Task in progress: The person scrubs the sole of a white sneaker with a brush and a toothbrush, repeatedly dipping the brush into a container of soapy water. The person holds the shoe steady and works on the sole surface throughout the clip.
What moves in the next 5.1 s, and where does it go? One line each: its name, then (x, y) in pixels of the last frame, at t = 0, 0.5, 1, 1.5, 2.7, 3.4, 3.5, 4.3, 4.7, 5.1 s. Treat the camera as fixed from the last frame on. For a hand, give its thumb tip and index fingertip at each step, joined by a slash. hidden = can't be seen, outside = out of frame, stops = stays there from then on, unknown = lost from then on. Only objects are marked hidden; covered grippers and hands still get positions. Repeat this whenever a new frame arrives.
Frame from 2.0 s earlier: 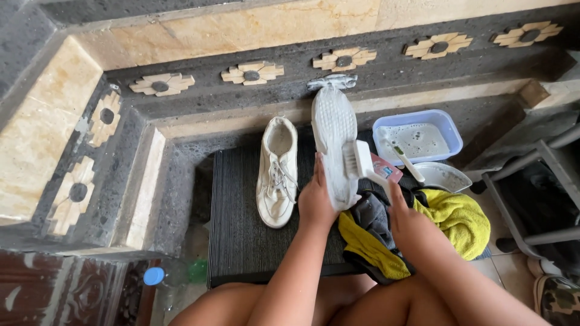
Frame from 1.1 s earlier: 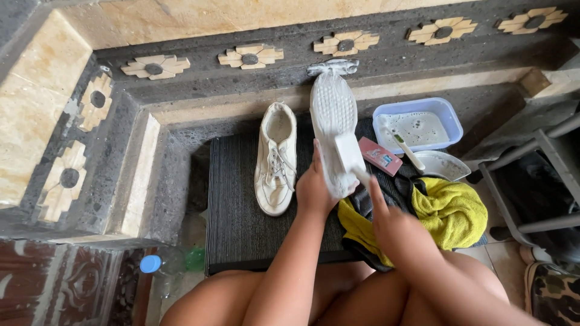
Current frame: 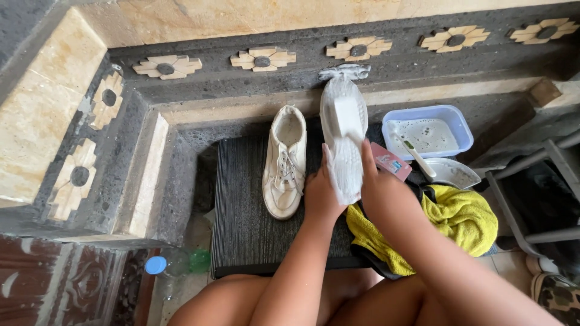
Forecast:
white sneaker: (344, 143) (342, 140) (342, 142) (346, 139) (345, 142) (345, 139) (344, 138) (344, 119) (341, 123) (345, 131)
white long-handled scrub brush: (355, 138) (345, 92) (346, 126) (377, 159) (366, 148) (374, 152) (378, 141) (450, 106) stops
left hand: (357, 193)/(324, 143) (359, 193)/(325, 142) (350, 192)/(324, 144) (370, 190)/(327, 146) (368, 191)/(329, 146) (366, 193)/(329, 144) (366, 193)/(328, 144) (382, 158)/(341, 120) (356, 153)/(326, 113) (343, 149)/(299, 124)
right hand: (375, 188)/(368, 145) (370, 142)/(357, 99) (372, 175)/(358, 132) (409, 213)/(393, 164) (388, 200)/(378, 151) (389, 200)/(386, 157) (391, 190)/(390, 150) (455, 140)/(455, 120) stops

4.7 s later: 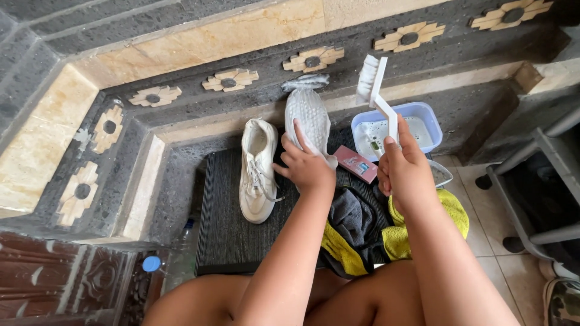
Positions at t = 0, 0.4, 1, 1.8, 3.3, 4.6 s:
white sneaker: (309, 131) (310, 139) (312, 152) (330, 152) (292, 137) (305, 140)
white long-handled scrub brush: (387, 110) (388, 110) (384, 113) (403, 144) (408, 149) (406, 152)
white and green toothbrush: (375, 147) (375, 147) (375, 147) (375, 147) (375, 147) (304, 124)
left hand: (331, 159)/(290, 124) (310, 156)/(266, 136) (291, 156)/(312, 151) (305, 163)/(328, 153) (329, 167)/(276, 151) (318, 191)/(291, 156)
right hand: (391, 140)/(398, 119) (391, 140)/(399, 119) (386, 140)/(394, 118) (406, 159)/(417, 143) (386, 157)/(381, 145) (312, 151)/(310, 128)

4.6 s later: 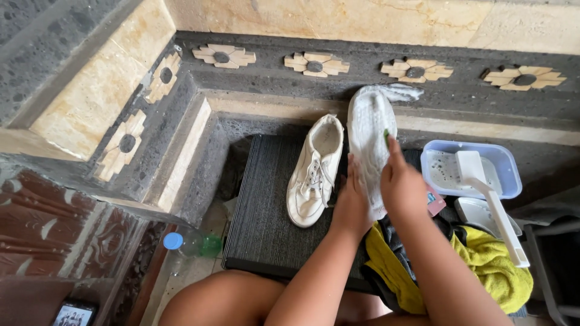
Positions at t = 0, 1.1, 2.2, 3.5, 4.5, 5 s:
white and green toothbrush: (386, 134) (388, 122) (385, 126) (376, 137) (393, 118) (386, 123)
left hand: (367, 204)/(354, 162) (380, 199)/(358, 162) (373, 200)/(356, 165) (364, 197)/(354, 164) (371, 193)/(356, 159) (375, 198)/(357, 160)
right hand: (386, 165)/(389, 140) (396, 151)/(392, 124) (381, 154)/(380, 131) (376, 167)/(377, 143) (401, 149)/(400, 123) (395, 151)/(385, 137)

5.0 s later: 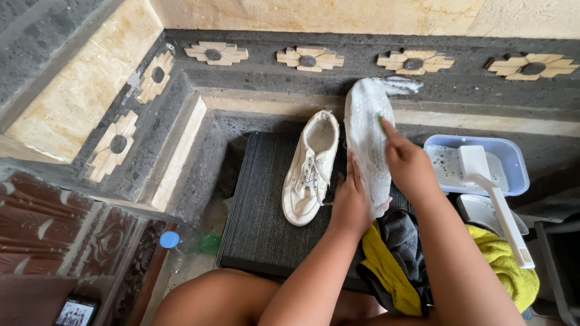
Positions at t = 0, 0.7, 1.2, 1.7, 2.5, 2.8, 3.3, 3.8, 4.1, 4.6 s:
white and green toothbrush: (381, 119) (375, 117) (371, 117) (381, 123) (370, 136) (378, 135) (396, 137) (391, 139) (395, 135) (388, 134)
left hand: (373, 196)/(353, 157) (381, 195)/(352, 157) (391, 201)/(353, 157) (384, 198)/(353, 158) (363, 191)/(352, 155) (361, 190)/(353, 154) (361, 192)/(355, 155) (374, 190)/(356, 156) (376, 192)/(355, 156) (368, 187)/(355, 155)
right hand: (391, 147)/(380, 133) (391, 143)/(384, 122) (381, 142)/(373, 135) (398, 152)/(390, 136) (390, 164)/(385, 140) (395, 162)/(390, 139) (402, 162)/(402, 142) (396, 169)/(395, 144) (403, 165)/(397, 142) (394, 164)/(393, 139)

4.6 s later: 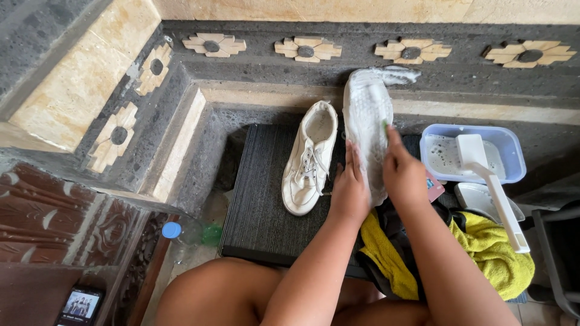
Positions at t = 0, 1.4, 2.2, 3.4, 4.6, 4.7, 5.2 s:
white and green toothbrush: (385, 125) (381, 135) (391, 128) (396, 132) (385, 152) (381, 159) (369, 169)
right hand: (392, 155)/(390, 130) (396, 160)/(384, 149) (398, 158)/(392, 134) (401, 161)/(401, 140) (386, 181)/(381, 175) (383, 186)/(378, 168) (379, 198)/(375, 174)

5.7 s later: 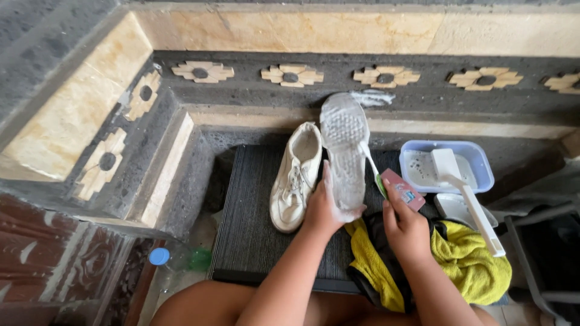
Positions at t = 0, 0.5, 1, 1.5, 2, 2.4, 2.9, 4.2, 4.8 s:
white and green toothbrush: (377, 177) (373, 190) (374, 187) (377, 189) (386, 189) (378, 213) (387, 212) (396, 205) (399, 206)
left hand: (364, 213)/(325, 162) (368, 213)/(327, 165) (373, 213)/(331, 161) (370, 213)/(340, 163) (368, 212)/(330, 160) stops
right hand: (391, 205)/(387, 183) (391, 204)/(383, 193) (393, 206)/(385, 194) (397, 209)/(386, 191) (406, 205)/(395, 188) (401, 224)/(384, 213) (411, 222)/(395, 210) (420, 220)/(405, 207) (423, 219)/(408, 205)

